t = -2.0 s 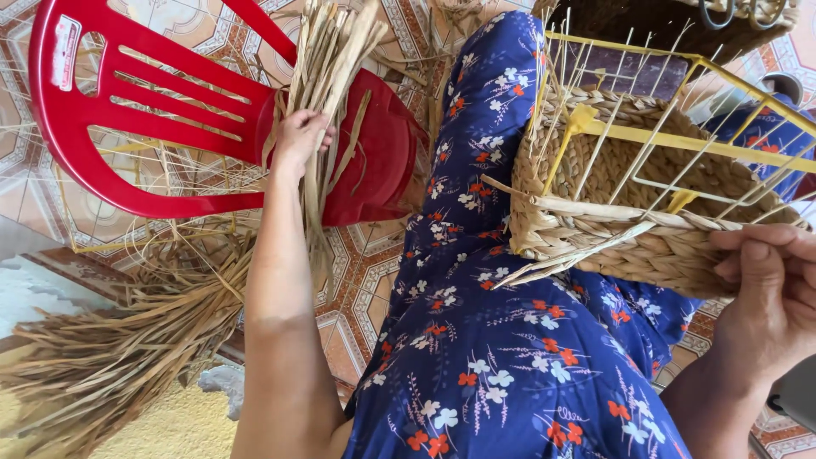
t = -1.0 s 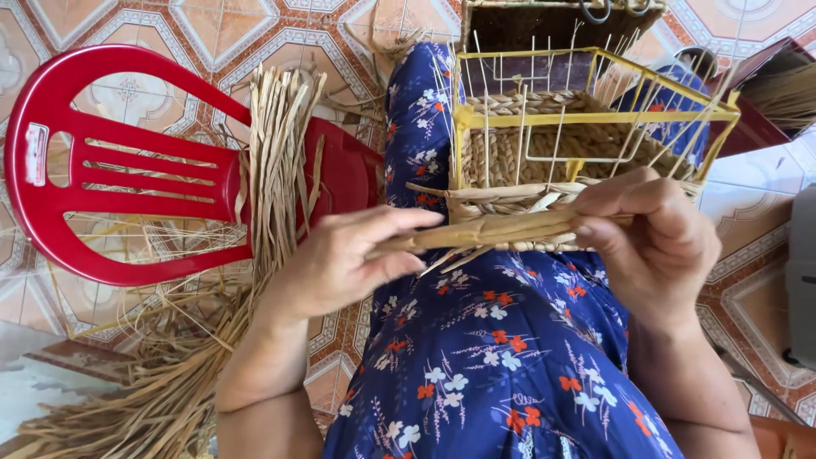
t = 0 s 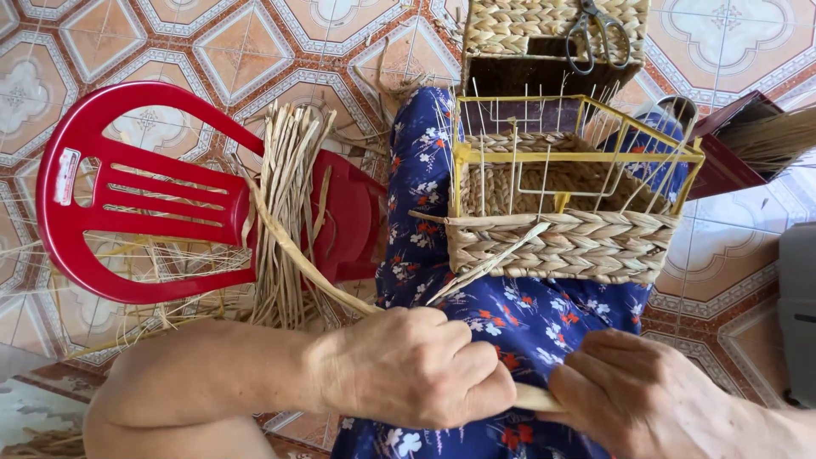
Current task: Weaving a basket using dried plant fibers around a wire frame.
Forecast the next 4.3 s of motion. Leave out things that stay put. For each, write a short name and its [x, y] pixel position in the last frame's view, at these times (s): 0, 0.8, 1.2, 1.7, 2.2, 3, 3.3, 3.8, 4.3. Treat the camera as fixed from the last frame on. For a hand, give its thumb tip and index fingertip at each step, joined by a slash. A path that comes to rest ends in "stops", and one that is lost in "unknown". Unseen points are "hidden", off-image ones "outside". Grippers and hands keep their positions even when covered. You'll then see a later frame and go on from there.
long flat dried fiber strand: [351, 302] [371, 289] [328, 262] [379, 257] [371, 257] [364, 255] [335, 265] [358, 262] [355, 270]
left hand: [491, 384]/[477, 372] [495, 351]/[508, 296] [484, 259]/[489, 217] [537, 229]/[532, 216] [541, 238]/[536, 207] [498, 248]/[512, 214] [477, 227]/[489, 218] [502, 213]/[515, 197] [480, 241]/[472, 205]
right hand: [561, 418]/[577, 398] [560, 348]/[558, 317] [570, 229]/[569, 199] [566, 238]/[577, 232] [562, 256]/[571, 245] [561, 211]/[565, 207] [522, 234]/[522, 211] [534, 216]/[531, 206] [519, 221]/[509, 208]

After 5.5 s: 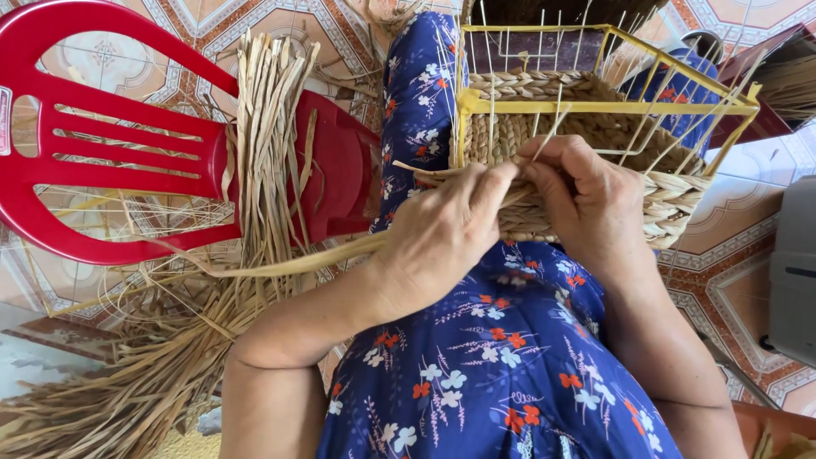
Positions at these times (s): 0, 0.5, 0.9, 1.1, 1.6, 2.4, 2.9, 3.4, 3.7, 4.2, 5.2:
long flat dried fiber strand: [325, 258] [278, 171] [268, 78] [293, 41] [291, 252] [297, 232] [421, 218] [424, 231] [417, 241] [406, 248] [417, 236]
left hand: [490, 201]/[500, 175] [471, 179]/[454, 159] [480, 171]/[492, 157] [492, 181]/[489, 171] [456, 187]/[425, 181] [451, 187]/[444, 176] [462, 162]/[476, 145] [447, 165]/[452, 155] [428, 181]/[421, 179] [384, 207]/[378, 178] [370, 220]/[373, 213]
right hand: [535, 163]/[535, 149] [491, 189]/[495, 162] [514, 171]/[517, 154] [518, 166]/[518, 152] [496, 173]/[501, 161] [477, 194]/[475, 167] [491, 162]/[495, 157] [487, 172]/[483, 160] [488, 177]/[490, 161] [484, 177]/[484, 164] [491, 176]/[487, 165]

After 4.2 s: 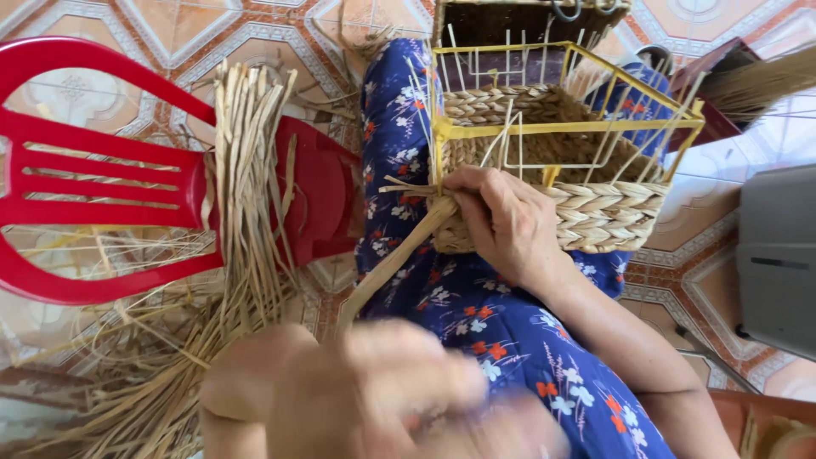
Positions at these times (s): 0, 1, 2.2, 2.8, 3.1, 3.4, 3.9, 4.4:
partly woven basket on yellow wire frame: [558, 153] [557, 149] [531, 153] [537, 149] [548, 151] [549, 148] [548, 157] [559, 161]
long flat dried fiber strand: [386, 268] [396, 254] [386, 253] [367, 274] [371, 271] [368, 268] [364, 276] [368, 278]
short dried fiber strip: [291, 170] [291, 170] [291, 170] [290, 163] [294, 161] [207, 166] [38, 214] [312, 174]
left hand: [358, 234]/[350, 207] [351, 241]/[353, 233] [437, 198]/[449, 194] [299, 170]/[287, 166] [292, 173]/[288, 173] [224, 178]/[228, 173] [49, 217]/[67, 208] [319, 181]/[314, 165]
right hand: [457, 194]/[456, 181] [464, 192]/[459, 182] [459, 186]/[455, 179] [496, 195]/[489, 187] [499, 198]/[489, 189] [503, 197]/[495, 190] [497, 202]/[486, 194] [494, 205]/[486, 195]

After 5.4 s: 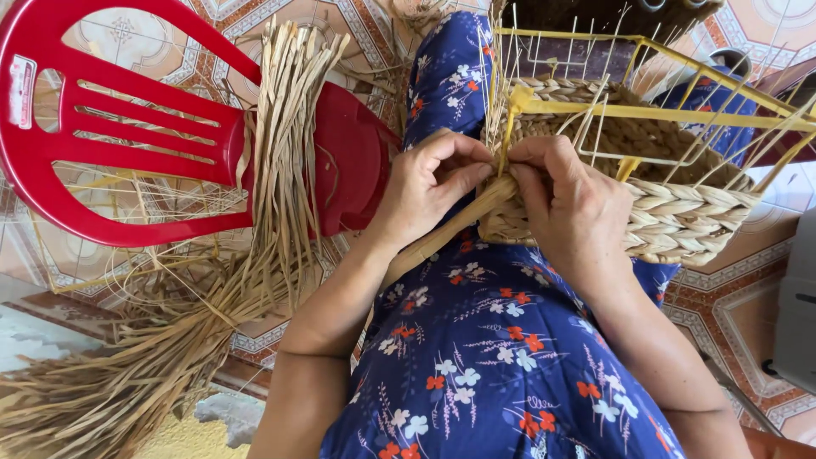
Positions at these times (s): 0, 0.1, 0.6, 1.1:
long flat dried fiber strand: [427, 245] [427, 247] [427, 240] [454, 187]
short dried fiber strip: [482, 166] [482, 167] [465, 161] [471, 170]
left hand: [486, 169]/[486, 157] [488, 170]/[490, 156] [483, 175]/[470, 159] [484, 202]/[483, 163]

